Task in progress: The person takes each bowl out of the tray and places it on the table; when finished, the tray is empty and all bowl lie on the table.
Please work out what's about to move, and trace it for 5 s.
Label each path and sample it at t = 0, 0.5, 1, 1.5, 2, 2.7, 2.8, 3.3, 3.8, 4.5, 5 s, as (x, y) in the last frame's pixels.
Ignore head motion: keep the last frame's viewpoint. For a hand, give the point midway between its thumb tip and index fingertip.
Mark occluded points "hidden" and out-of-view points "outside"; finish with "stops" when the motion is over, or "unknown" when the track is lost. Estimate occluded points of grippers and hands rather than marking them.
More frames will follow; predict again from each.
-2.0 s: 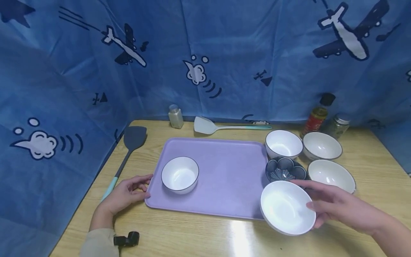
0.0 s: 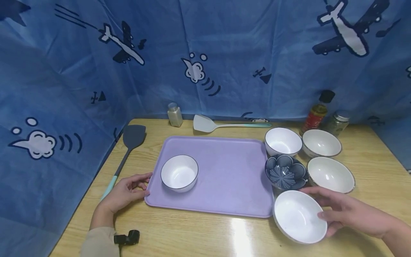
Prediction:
white bowl with dark rim: (179, 173) (179, 173) (179, 173) (179, 173) (179, 173) (179, 173) (179, 173) (179, 173) (179, 173) (194, 176) (222, 175)
right hand: (304, 197) (305, 198) (311, 193) (306, 184) (298, 178) (252, 162) (242, 162) (203, 164) (193, 164) (207, 165) (233, 164)

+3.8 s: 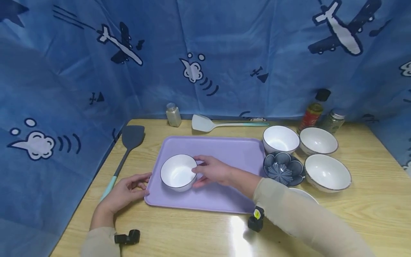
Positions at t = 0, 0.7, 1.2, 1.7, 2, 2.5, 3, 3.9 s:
white bowl with dark rim: (179, 173) (194, 175) (221, 173) (260, 176) (283, 179) (316, 189) (350, 200) (355, 211)
right hand: (192, 163) (206, 164) (231, 162) (267, 163) (288, 165) unknown

